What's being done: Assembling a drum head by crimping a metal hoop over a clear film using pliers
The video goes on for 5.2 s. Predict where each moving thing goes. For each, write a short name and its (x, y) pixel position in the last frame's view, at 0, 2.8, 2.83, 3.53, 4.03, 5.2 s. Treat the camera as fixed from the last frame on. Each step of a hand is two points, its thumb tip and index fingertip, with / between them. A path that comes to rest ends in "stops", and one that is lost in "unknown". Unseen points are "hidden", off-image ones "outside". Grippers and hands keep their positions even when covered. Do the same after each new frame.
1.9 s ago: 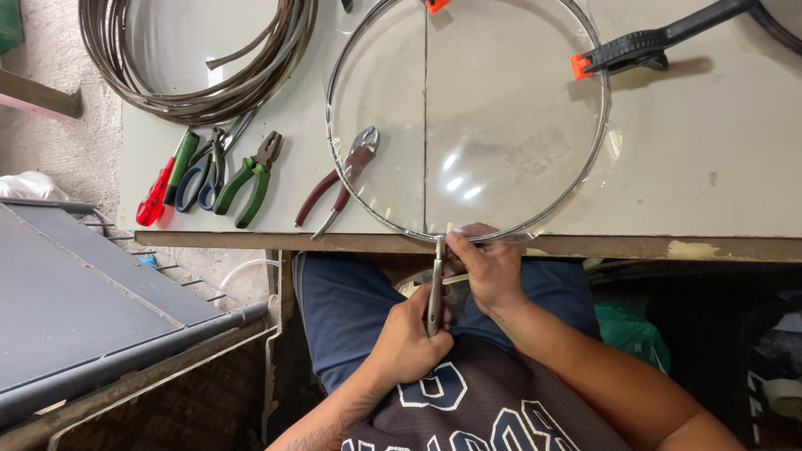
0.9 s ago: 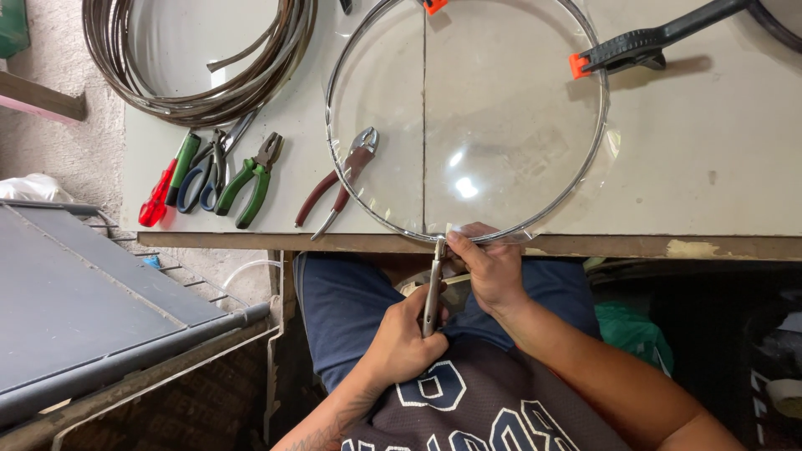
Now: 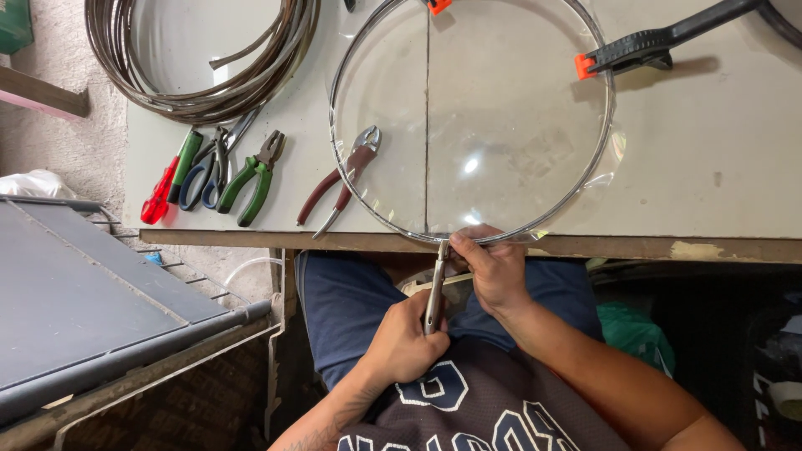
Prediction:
metal hoop with clamped clear film: (471, 109) (473, 109) (473, 109) (473, 88) (474, 109) (494, 115)
silver locking pliers: (436, 288) (450, 270) (450, 270) (453, 291) (463, 310) (510, 322)
dark red-handled pliers: (346, 175) (346, 175) (346, 175) (346, 175) (346, 175) (336, 210)

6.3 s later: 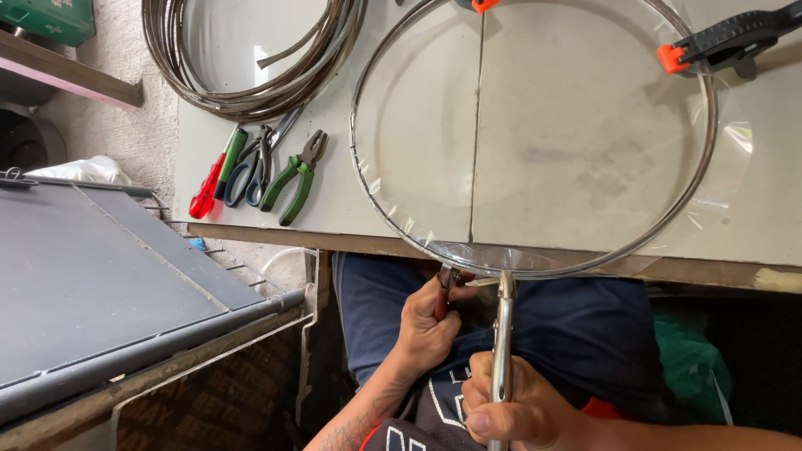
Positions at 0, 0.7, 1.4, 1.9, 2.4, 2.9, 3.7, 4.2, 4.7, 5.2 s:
silver locking pliers: (503, 358) (503, 362) (502, 361) (496, 362) (491, 359) (481, 354) (478, 351) stops
left hand: (449, 318)/(476, 293) (446, 294)/(435, 304) (440, 302)/(439, 305) (439, 311)/(455, 296) (432, 323)/(447, 312) (450, 303)/(462, 274) (455, 288)/(462, 272) (458, 289)/(468, 267) (454, 290)/(462, 278) (445, 311)/(450, 313)
right hand: (476, 419)/(510, 396) (477, 427)/(505, 404) (478, 422)/(507, 403) (471, 418)/(501, 401) (463, 410)/(496, 396) (450, 395)/(484, 386) (446, 391)/(483, 384) (447, 391)/(480, 386) (447, 390)/(481, 386) (443, 376)/(478, 379)

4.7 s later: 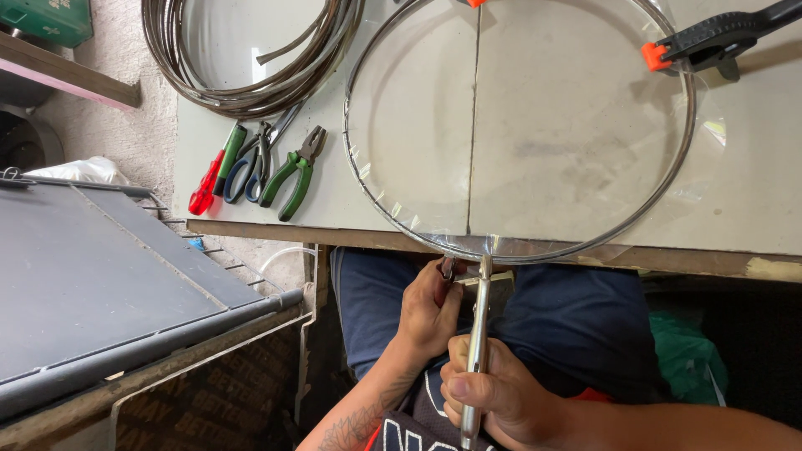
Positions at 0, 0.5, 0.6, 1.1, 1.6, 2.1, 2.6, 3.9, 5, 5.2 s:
metal hoop with clamped clear film: (519, 118) (524, 116) (527, 117) (527, 114) (526, 111) (525, 112) (527, 110) (524, 93) (524, 100) (525, 101)
silver locking pliers: (477, 343) (473, 341) (472, 343) (475, 345) (473, 344) (470, 344) (468, 341) (477, 304) (482, 317) (481, 318)
dark red-handled pliers: (444, 278) (440, 284) (441, 285) (452, 281) (455, 278) (455, 278) (455, 284) (437, 272) (425, 271) (425, 271)
left hand: (454, 285)/(461, 272) (444, 305)/(450, 307) (444, 312)/(449, 313) (456, 299)/(454, 298) (466, 283)/(467, 252) (465, 281)/(471, 275) (462, 301)/(455, 305) (436, 309)/(446, 289) (420, 302)/(435, 294) (417, 301)/(431, 296)
right hand: (447, 381)/(481, 378) (443, 368)/(478, 371) (443, 363)/(480, 369) (444, 370)/(481, 374) (445, 369)/(479, 374) (445, 369)/(476, 373) (441, 358)/(476, 367) (452, 327)/(482, 324) (461, 345)/(490, 333) (459, 345)/(489, 334)

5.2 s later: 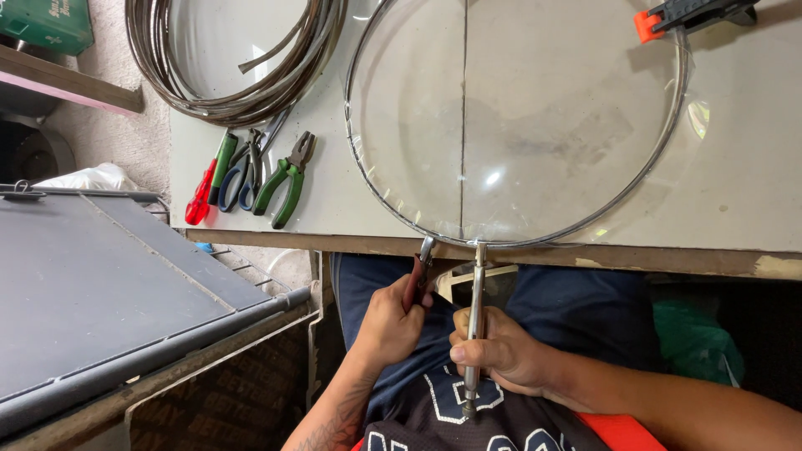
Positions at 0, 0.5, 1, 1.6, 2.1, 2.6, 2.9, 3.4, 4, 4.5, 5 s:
dark red-handled pliers: (419, 277) (417, 276) (422, 275) (427, 274) (428, 277) (432, 276) (434, 278) (439, 281) (433, 280) (440, 282) (440, 282)
left hand: (411, 308)/(426, 302) (408, 312)/(423, 302) (423, 308)/(436, 289) (430, 303)/(441, 287) (424, 306)/(433, 306) (431, 312)/(438, 309) (430, 312)/(437, 312) (433, 321)/(443, 315) (430, 318)/(434, 319) (434, 324)/(444, 319) (434, 324)/(443, 322)
right hand: (453, 354)/(484, 342) (447, 350)/(477, 340) (445, 347)/(477, 340) (445, 347)/(475, 340) (443, 343)/(473, 339) (441, 341)/(471, 341) (442, 341)/(471, 341) (440, 342)/(466, 340) (442, 342)/(469, 341) stops

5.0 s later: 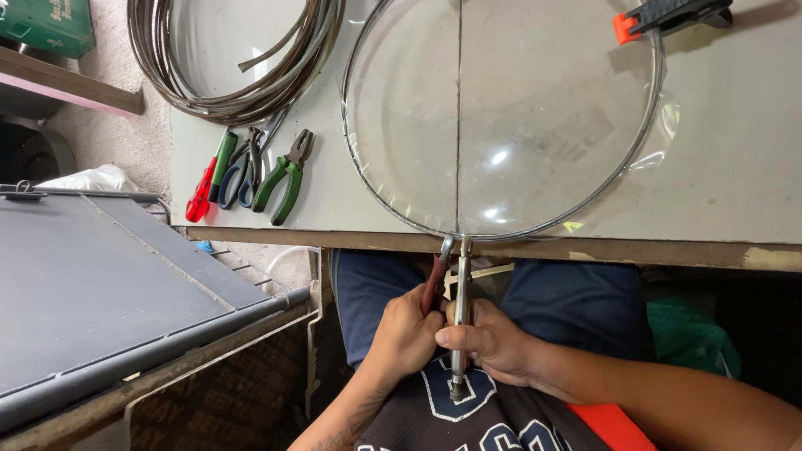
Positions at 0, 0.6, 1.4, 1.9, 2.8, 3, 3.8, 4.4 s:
metal hoop with clamped clear film: (501, 96) (501, 98) (499, 119) (495, 122) (494, 117) (493, 117) (498, 118) (501, 118)
silver locking pliers: (461, 314) (470, 326) (482, 348) (476, 350) (470, 344) (469, 344) (474, 345) (477, 345)
dark red-handled pliers: (436, 276) (421, 274) (419, 282) (428, 289) (431, 279) (440, 278) (415, 272) (404, 272)
left hand: (430, 317)/(439, 315) (427, 306)/(438, 294) (427, 301)/(437, 298) (432, 303)/(443, 293) (437, 300)/(449, 288) (442, 302)/(448, 296) (427, 289)/(439, 276) (413, 295)/(425, 281)
right hand: (439, 337)/(469, 335) (448, 354)/(479, 346) (460, 403)/(490, 383) (454, 402)/(487, 385) (443, 392)/(482, 374) (444, 391)/(483, 372) (447, 388)/(486, 371) (452, 392)/(487, 374)

